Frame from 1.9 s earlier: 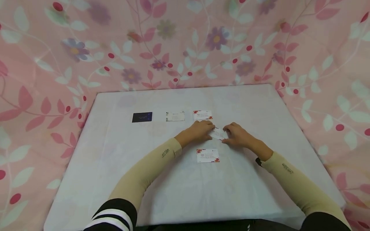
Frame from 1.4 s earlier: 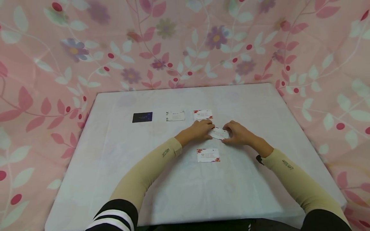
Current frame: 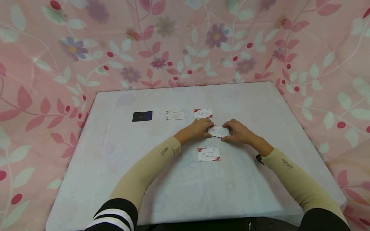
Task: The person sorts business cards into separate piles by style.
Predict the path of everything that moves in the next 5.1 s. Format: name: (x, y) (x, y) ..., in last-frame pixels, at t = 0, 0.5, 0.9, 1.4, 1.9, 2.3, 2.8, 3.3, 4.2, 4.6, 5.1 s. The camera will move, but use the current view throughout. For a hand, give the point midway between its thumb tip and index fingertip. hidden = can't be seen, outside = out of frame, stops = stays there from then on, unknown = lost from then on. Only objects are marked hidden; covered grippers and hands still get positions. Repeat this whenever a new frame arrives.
white business card with red floral corners: (218, 132) (218, 131) (217, 131) (213, 126) (208, 115) (205, 113) stops
left hand: (212, 131) (212, 131) (211, 131) (206, 127) (201, 116) (198, 114) stops
right hand: (222, 135) (222, 134) (221, 133) (216, 128) (211, 117) (208, 113) stops

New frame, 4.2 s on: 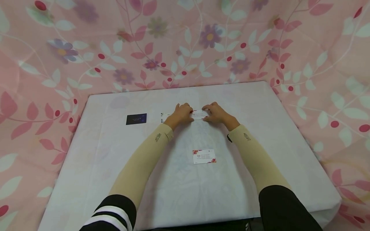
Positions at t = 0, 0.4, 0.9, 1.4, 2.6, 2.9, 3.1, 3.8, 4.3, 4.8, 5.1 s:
left hand: (192, 116) (192, 116) (192, 115) (193, 113) (118, 121) unknown

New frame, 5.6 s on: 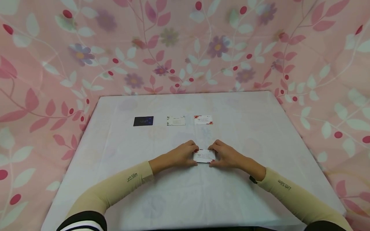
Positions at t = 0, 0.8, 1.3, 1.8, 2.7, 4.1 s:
white business card with red floral corners: (205, 156) (204, 148) (205, 131) (204, 119) stops
left hand: (198, 158) (198, 150) (198, 132) (198, 121) stops
right hand: (208, 159) (208, 151) (208, 132) (208, 120) stops

